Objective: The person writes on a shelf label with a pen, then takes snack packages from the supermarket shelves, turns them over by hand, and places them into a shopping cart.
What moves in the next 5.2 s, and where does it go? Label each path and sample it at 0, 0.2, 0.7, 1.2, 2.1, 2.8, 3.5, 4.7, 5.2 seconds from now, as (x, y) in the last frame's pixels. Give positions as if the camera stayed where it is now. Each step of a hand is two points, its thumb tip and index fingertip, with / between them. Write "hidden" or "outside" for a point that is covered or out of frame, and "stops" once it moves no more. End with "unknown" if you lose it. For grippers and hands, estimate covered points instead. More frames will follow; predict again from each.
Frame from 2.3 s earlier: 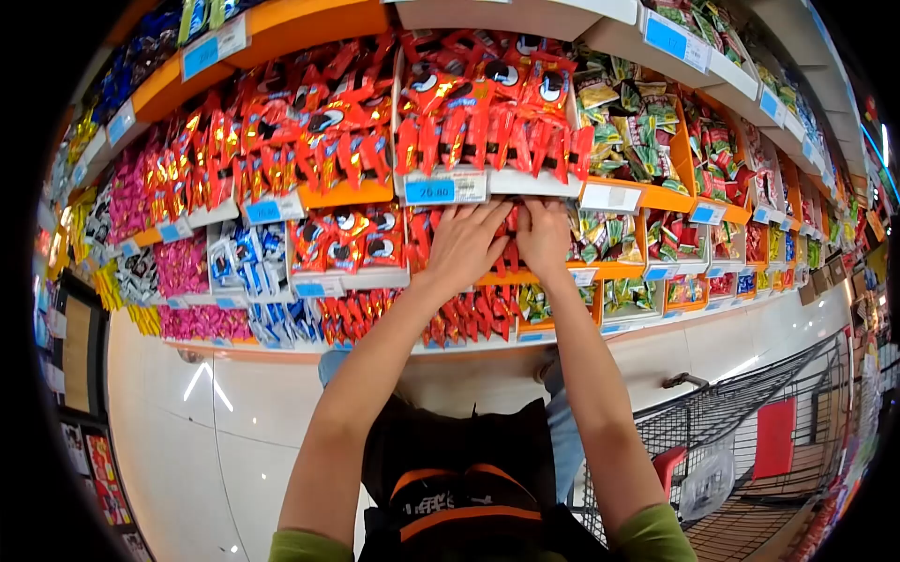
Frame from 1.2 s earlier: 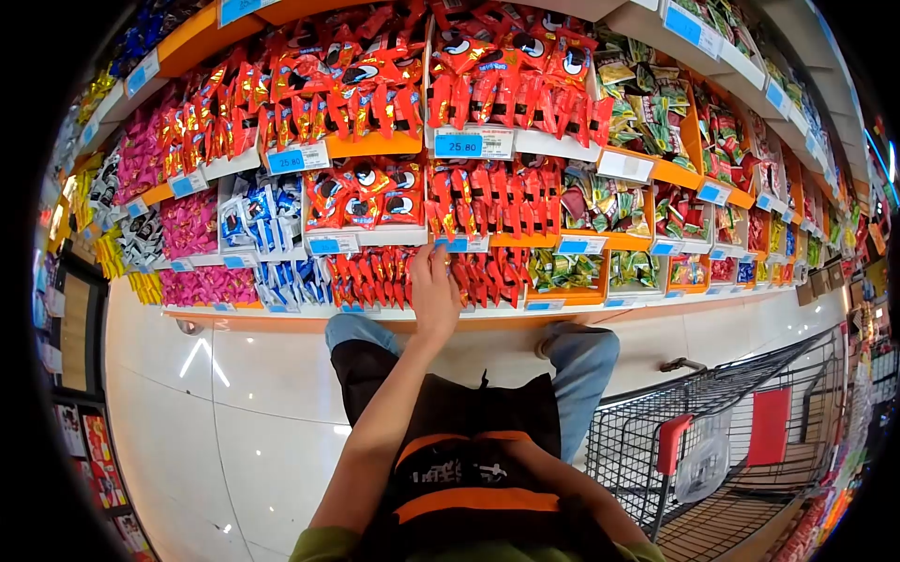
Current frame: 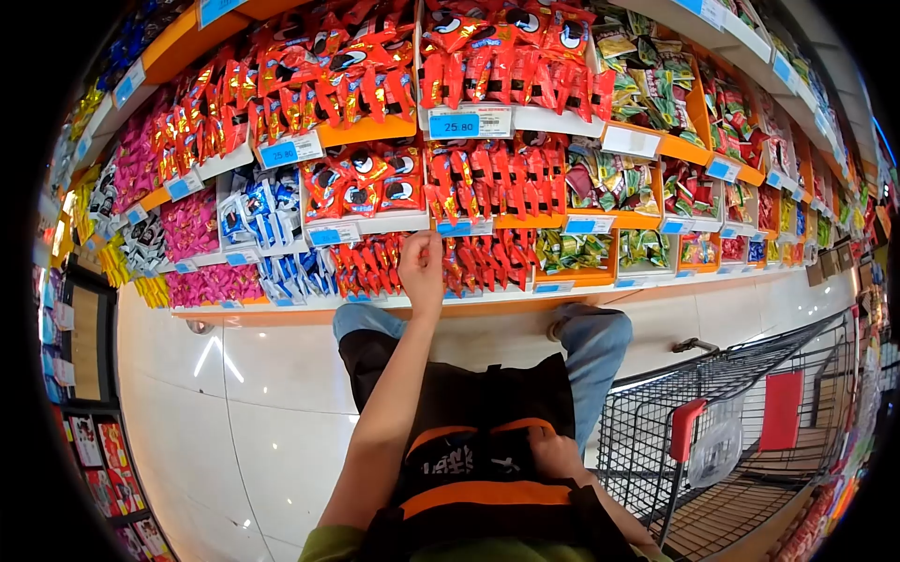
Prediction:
blue and white price label: (464, 228) (464, 228) (464, 228) (458, 230) (458, 314) (484, 360) (494, 370) (493, 383) (503, 379)
black pen: hidden hidden (493, 326) (488, 228) hidden (516, 440) (576, 396) (564, 418) (570, 428)
left hand: (436, 237)/(437, 243) (439, 234)/(435, 239) (443, 257)/(447, 242) (433, 268)/(444, 247) (434, 301)/(455, 298) (475, 361)/(474, 345) (492, 372)/(497, 356) (503, 380)/(514, 355) (508, 380)/(519, 360)
right hand: (531, 440)/(535, 435) (531, 431)/(542, 436) (510, 262)/(498, 254) (479, 238)/(493, 224) (488, 299)/(487, 301) (504, 440)/(502, 443) (590, 394)/(544, 375) (522, 397)/(532, 374) (525, 393)/(529, 380)

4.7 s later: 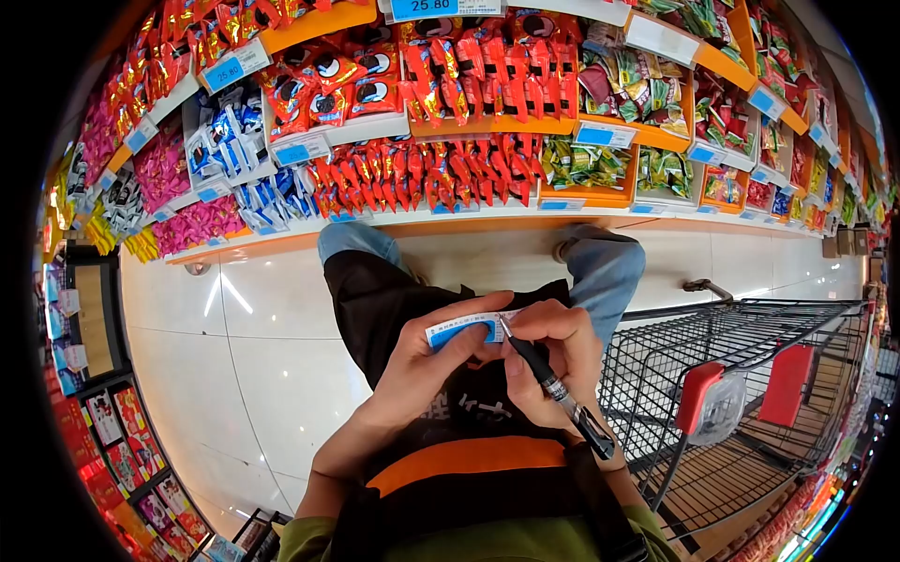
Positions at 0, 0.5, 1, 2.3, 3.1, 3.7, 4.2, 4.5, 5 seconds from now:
blue and white price label: (470, 330) (483, 326) stops
black pen: (557, 389) (565, 402) (561, 398) (558, 397) (560, 396) (558, 399) (564, 396) (566, 399) (580, 385)
right hand: (504, 354)/(520, 326) (511, 347)/(515, 332) (504, 342)/(512, 328) (502, 336)/(511, 325) (506, 337)/(510, 324) (504, 337)/(512, 324) (510, 336)/(519, 323) (509, 336)/(517, 323) (523, 338)/(535, 323)

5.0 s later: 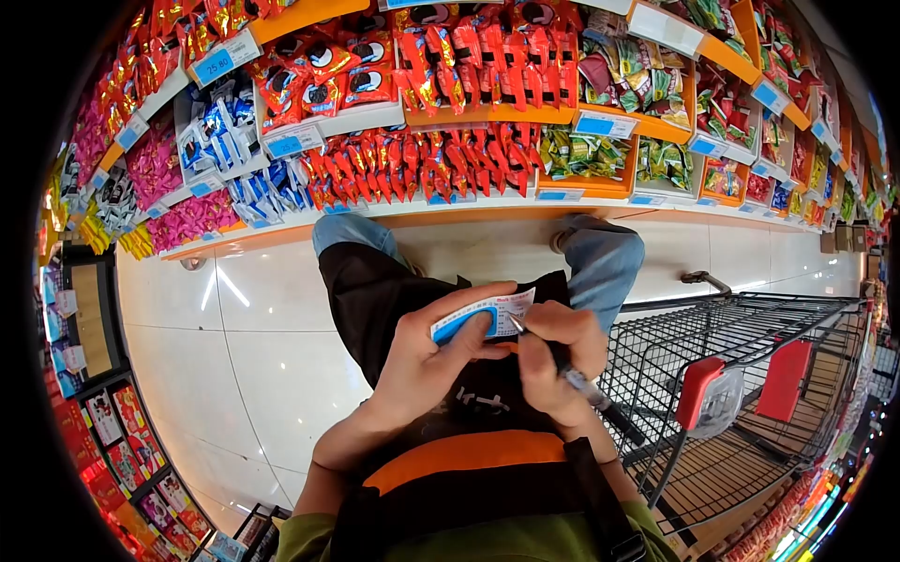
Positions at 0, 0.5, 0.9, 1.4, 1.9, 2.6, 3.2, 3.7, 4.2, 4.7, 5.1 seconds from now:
blue and white price label: (482, 318) (477, 310) (493, 255) (482, 192) (443, 129) (446, 125) stops
black pen: (581, 384) (584, 335) (585, 298) (570, 235) (497, 178) (487, 165) (488, 161) (497, 171) (486, 206) (546, 273) (589, 282)
left hand: (486, 317)/(507, 286) (484, 311)/(503, 284) (437, 157)/(448, 152) (449, 113)/(460, 121) (447, 132)/(455, 124) (449, 133)/(453, 121) (447, 122)/(455, 126) (447, 108)/(462, 122) (442, 113)/(458, 132) (511, 317)/(530, 287) (551, 345)/(564, 339)
right hand: (522, 334)/(534, 319) (525, 297)/(529, 284) (539, 247)/(539, 243) (527, 189)/(524, 187) (494, 136)/(486, 120) (490, 134)/(474, 115) (491, 135)/(476, 114) (506, 137)/(480, 110) (504, 170)/(487, 127) (567, 259)/(571, 229) (592, 259)/(594, 229)

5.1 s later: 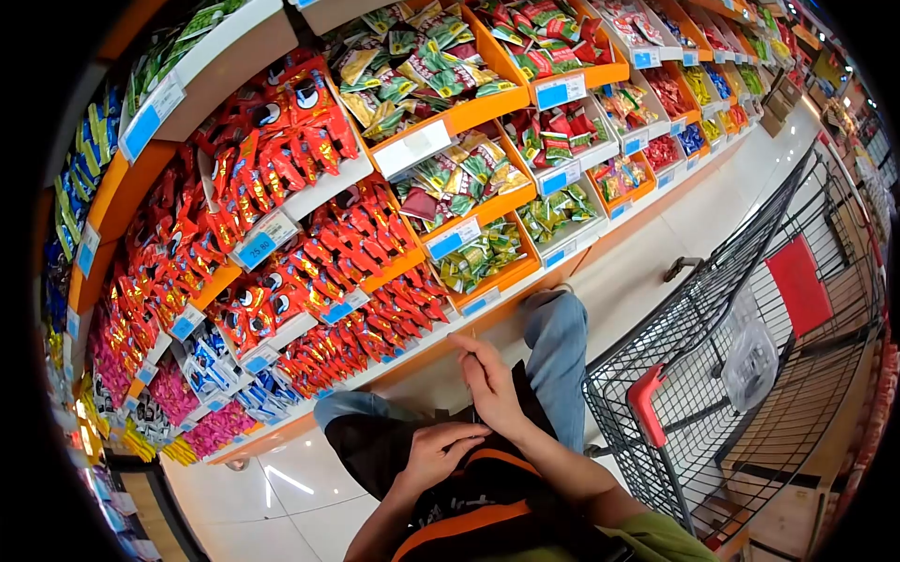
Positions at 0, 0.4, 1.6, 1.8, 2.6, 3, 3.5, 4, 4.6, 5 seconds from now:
black pen: (474, 379) (480, 383) (519, 407) (541, 459) hidden hidden hidden hidden hidden hidden
red snack package: (228, 166) (228, 166) (228, 166) (228, 166) (228, 166) (228, 166) (205, 149) (312, 339) (337, 364) (363, 396)
left hand: (478, 438)/(484, 429) (485, 443)/(492, 436) (503, 475)/(510, 448) (493, 449)/(505, 436) (487, 443)/(497, 429) (261, 255)/(247, 230) (211, 283)/(194, 254) (257, 362)/(277, 328) (273, 380)/(290, 346) (385, 419)/(359, 373)
right hand: (468, 360)/(454, 339) (479, 369)/(460, 350) (521, 395)/(531, 352) (539, 451)/(536, 439) (479, 474)/(470, 470) (284, 268)/(274, 251) (191, 168)/(198, 158) (282, 357)/(257, 316) (309, 367)/(303, 329) (278, 391)/(270, 382)

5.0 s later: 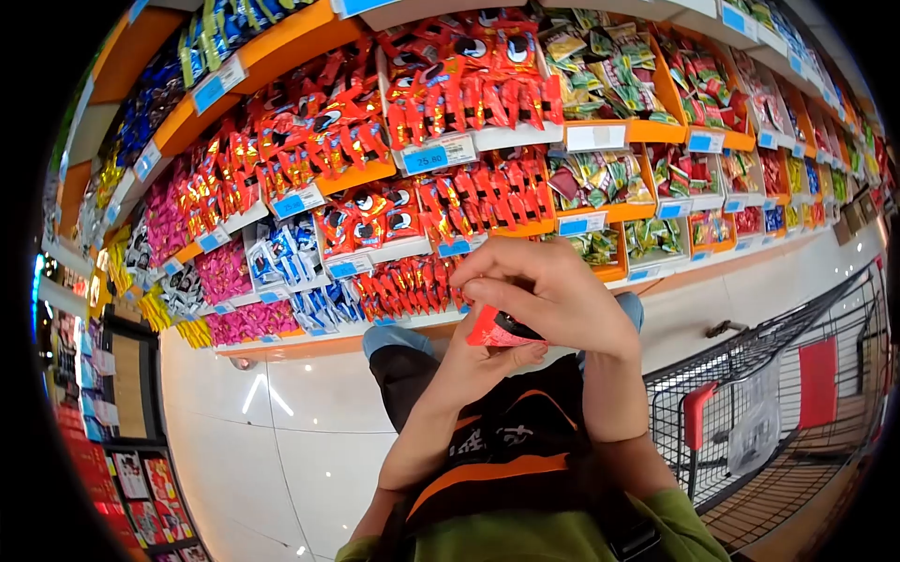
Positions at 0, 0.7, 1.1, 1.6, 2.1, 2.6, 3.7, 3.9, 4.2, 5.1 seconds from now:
red snack package: (503, 325) (500, 334) (501, 336) (508, 337) (509, 333) (512, 328) (401, 74) (417, 79) hidden hidden
left hand: (540, 346)/(527, 300) (540, 344)/(528, 310) (542, 345)/(528, 308) (544, 347)/(530, 305) (542, 345)/(527, 302) (542, 349)/(527, 301) (394, 90)/(384, 54) (401, 94)/(409, 57) (446, 88)/(438, 66) (447, 90)/(443, 69)
right hand: (476, 287)/(468, 277) (465, 304)/(453, 299) (465, 307)/(454, 300) (471, 310)/(461, 301) (470, 303)/(460, 296) (471, 301)/(458, 295) (567, 265)/(560, 255) (524, 98)/(517, 84) (471, 54)/(466, 32) (576, 206)/(530, 156)

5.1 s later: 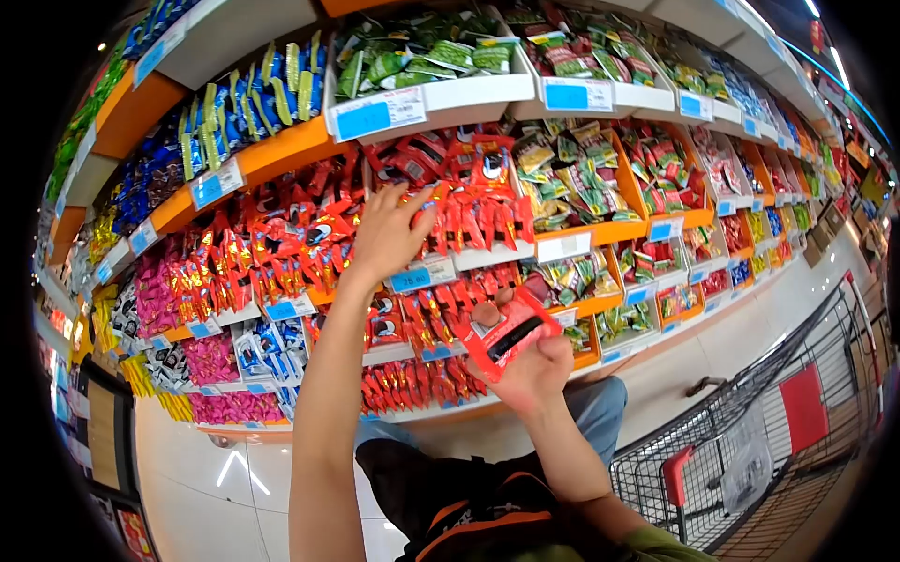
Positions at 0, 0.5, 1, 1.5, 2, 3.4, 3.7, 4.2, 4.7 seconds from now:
red snack package: (506, 333) (525, 359) (524, 372) (514, 381) (500, 382) (496, 381) (441, 217) (431, 172) (431, 172)
right hand: (548, 334)/(508, 289) (525, 397)/(521, 315) (556, 375)/(487, 326) (529, 364)/(492, 370) (509, 361)/(480, 375) (507, 358)/(475, 366) (450, 238)/(446, 195) (482, 159)/(507, 153) (508, 161)/(513, 136)

